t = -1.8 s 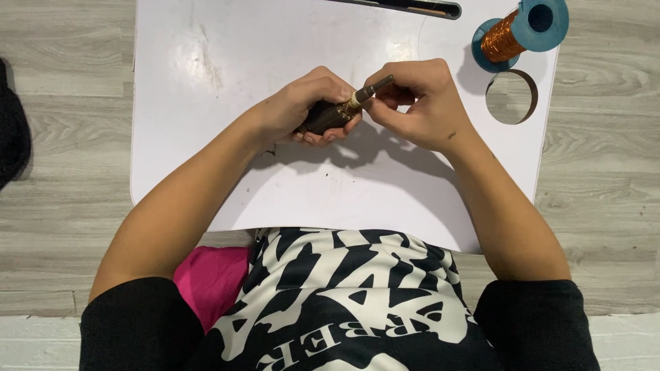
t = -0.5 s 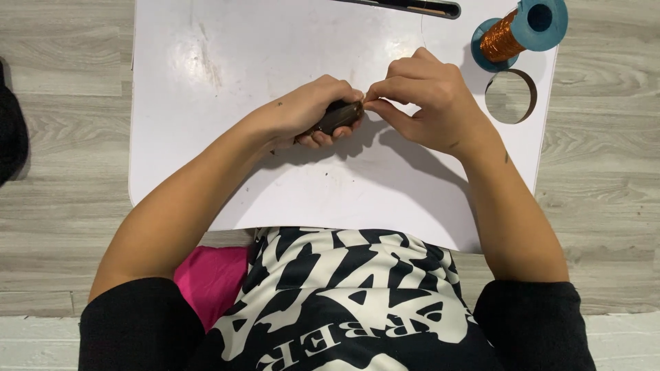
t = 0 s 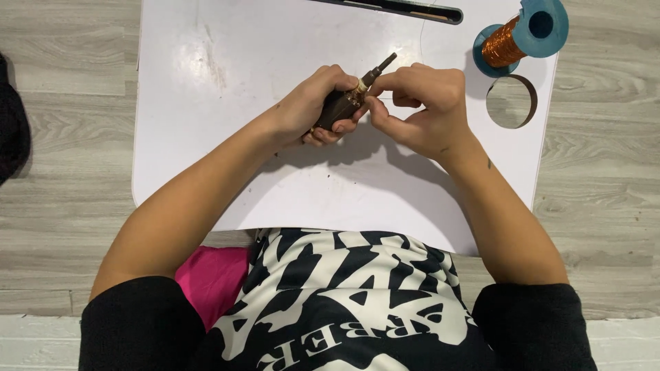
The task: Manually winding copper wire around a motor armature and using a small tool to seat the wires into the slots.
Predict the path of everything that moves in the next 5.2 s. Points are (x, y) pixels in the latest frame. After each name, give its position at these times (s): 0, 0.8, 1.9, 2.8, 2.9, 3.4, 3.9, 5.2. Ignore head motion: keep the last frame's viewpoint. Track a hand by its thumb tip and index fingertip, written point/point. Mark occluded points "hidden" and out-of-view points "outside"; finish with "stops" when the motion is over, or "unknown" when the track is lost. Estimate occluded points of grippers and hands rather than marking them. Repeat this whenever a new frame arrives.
motor armature: (342, 106) (336, 108) (339, 93) (340, 87) (340, 88) (344, 93) (342, 87) (356, 109)
thin copper wire strand: (373, 97) (404, 53) (416, 46) stops
left hand: (355, 79)/(353, 118) (343, 78)/(342, 123) (352, 55)/(351, 71) (348, 65)/(360, 61) (349, 65)/(360, 63) (353, 77)/(357, 75) (354, 91)/(352, 70) (350, 89)/(352, 88)
right hand: (372, 103)/(375, 97) (364, 102)/(361, 89) (366, 88)/(367, 76) (376, 82)/(370, 67) (370, 83)/(369, 71) (363, 85)/(366, 78) (362, 89)/(361, 83) (363, 86)/(355, 84)

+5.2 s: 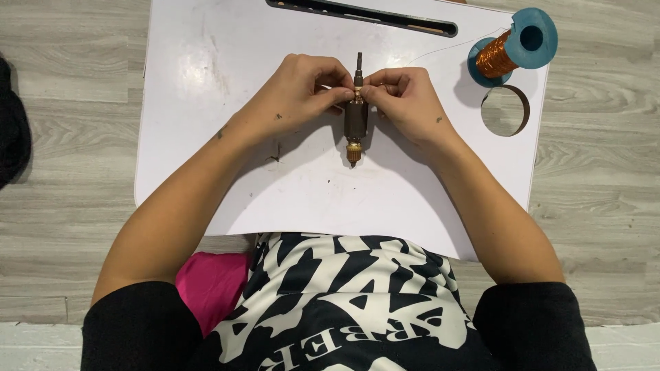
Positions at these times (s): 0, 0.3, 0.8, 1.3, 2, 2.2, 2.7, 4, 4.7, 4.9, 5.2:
motor armature: (356, 116) (354, 117) (353, 118) (349, 118) (343, 120) (345, 121) (347, 124) (357, 100) (353, 96) (337, 85) (320, 65)
thin copper wire strand: (418, 58) (417, 57) (416, 57) (415, 57) (415, 57) (416, 58) (425, 65) (421, 52) (418, 50) (382, 71) (385, 63)
left hand: (350, 97)/(352, 96) (348, 94)/(350, 89) (346, 97)/(340, 88) (339, 101)/(338, 97) (337, 103)/(334, 98) (339, 106)/(336, 101) (344, 102)/(338, 96) (355, 107)/(363, 74) (351, 102)/(355, 76) (341, 97)/(348, 64) (326, 77)/(334, 49)
right hand: (362, 95)/(355, 92) (361, 94)/(355, 94) (359, 93)/(353, 96) (356, 94)/(351, 94) (354, 92)/(350, 96) (356, 95)/(348, 99) (357, 97)/(349, 102) (377, 80)/(371, 80) (374, 83)/(373, 83) (381, 80)/(383, 81) (392, 69)/(394, 68)

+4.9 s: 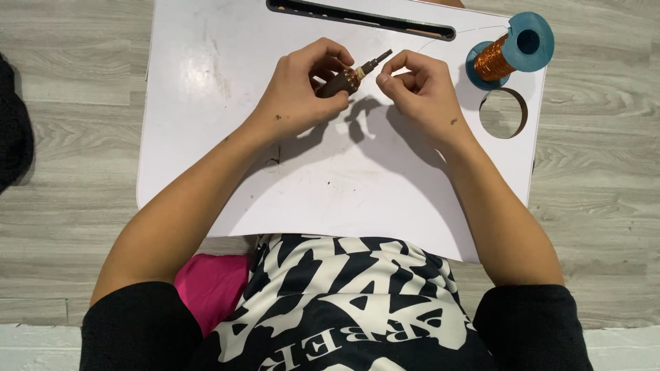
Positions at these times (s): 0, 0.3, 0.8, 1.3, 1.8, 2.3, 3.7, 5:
motor armature: (338, 87) (322, 67) (324, 72) stops
thin copper wire strand: (382, 74) (385, 66) (405, 56) (419, 50) (403, 52) (370, 83) (335, 55) (399, 95)
left hand: (342, 99)/(349, 66) (327, 80)/(335, 52) (328, 84)/(335, 63) (330, 82)/(337, 57) (328, 71)/(344, 37) (362, 80)/(360, 74) (258, 66)/(238, 33) (371, 78)/(381, 69)
right hand: (381, 82)/(383, 84) (392, 72)/(394, 71) (414, 58)/(417, 58) (432, 59)/(437, 57) (406, 55)/(405, 54) (373, 81)/(373, 81) (386, 51)/(385, 53) (331, 138)/(321, 141)

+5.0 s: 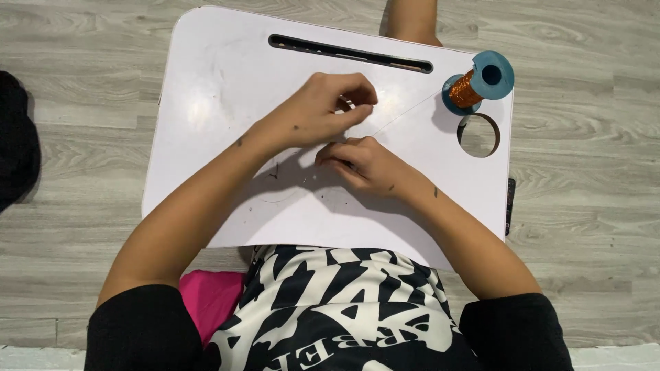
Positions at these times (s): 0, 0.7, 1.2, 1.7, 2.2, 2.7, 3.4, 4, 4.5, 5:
thin copper wire strand: (387, 125) (417, 122) (414, 124) (412, 127) (410, 130) (382, 124) (329, 146) (340, 154) (323, 166) (334, 155)
left hand: (362, 110)/(370, 104) (460, 83)/(469, 63) (450, 88)/(457, 61) (448, 87)/(469, 61) (431, 96)/(446, 74) (381, 115)/(390, 97) (284, 155)/(294, 117) (310, 191)/(308, 204) (301, 178)/(293, 187) (316, 151)/(319, 157)
right hand: (328, 162)/(319, 164) (334, 176)/(330, 179) (332, 178)/(323, 178) (336, 179)/(328, 178) (333, 175)/(322, 173) (334, 168)/(320, 168) (350, 135)/(339, 139) (359, 137)/(352, 143) (345, 181)/(331, 144) (345, 154)/(345, 155)

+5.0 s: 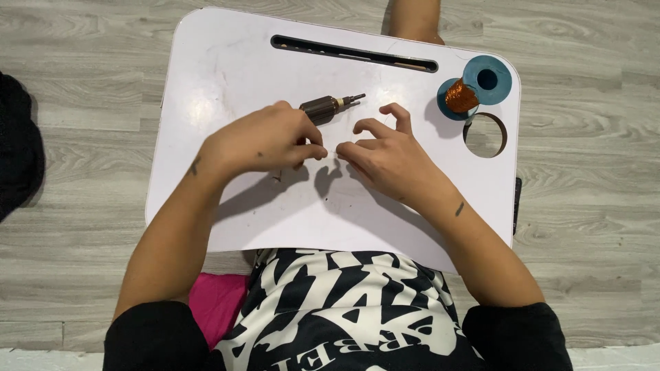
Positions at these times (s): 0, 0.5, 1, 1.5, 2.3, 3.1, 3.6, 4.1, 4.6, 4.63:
motor armature: (319, 108) (319, 108) (318, 105) (318, 95) (336, 132) (350, 123) (351, 124) (339, 119) (329, 123) (329, 123)
thin copper wire strand: (333, 154) (340, 125) (350, 121) (352, 112) (366, 114) (364, 117) (365, 118) (362, 120) (356, 131) (356, 131)
left hand: (314, 150)/(318, 156) (281, 101)/(283, 100) (288, 124)/(290, 107) (306, 94)/(309, 79) (329, 91)/(350, 102) (353, 130)/(362, 78) (358, 131)/(367, 96) (352, 114)/(362, 85) (347, 132)/(356, 111) (346, 133)/(356, 111)
right hand: (344, 152)/(344, 154) (360, 138)/(353, 132) (360, 127)/(353, 123) (361, 122)/(353, 111) (373, 110)/(367, 111) (367, 115)/(366, 115) (366, 116)/(366, 113) (362, 117)/(363, 116) (363, 121)/(356, 131) (365, 122)/(357, 131)

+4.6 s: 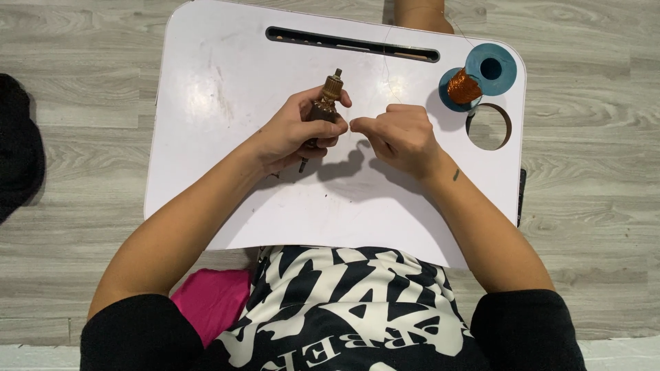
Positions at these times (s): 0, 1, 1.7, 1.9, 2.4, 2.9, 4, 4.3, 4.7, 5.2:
motor armature: (321, 116) (314, 106) (328, 141) (332, 160) (327, 185) (329, 186) (338, 124) (340, 124) (340, 123) (339, 117)
thin copper wire strand: (350, 125) (352, 121) (353, 121) (351, 123) (348, 125) (347, 127) (356, 111) stops
left hand: (339, 127)/(349, 104) (343, 127)/(338, 106) (355, 138)/(348, 132) (353, 159)/(345, 151) (361, 176)/(352, 187) (363, 177)/(353, 188) (332, 118)/(358, 89) (333, 118)/(358, 88) (338, 111)/(361, 85) (335, 103)/(352, 77)
right hand: (358, 114)/(350, 124) (359, 121)/(362, 118) (358, 118)/(355, 117) (357, 119)/(354, 119) (358, 121)/(353, 119) (356, 123)/(351, 122) (357, 112)/(358, 114) stops

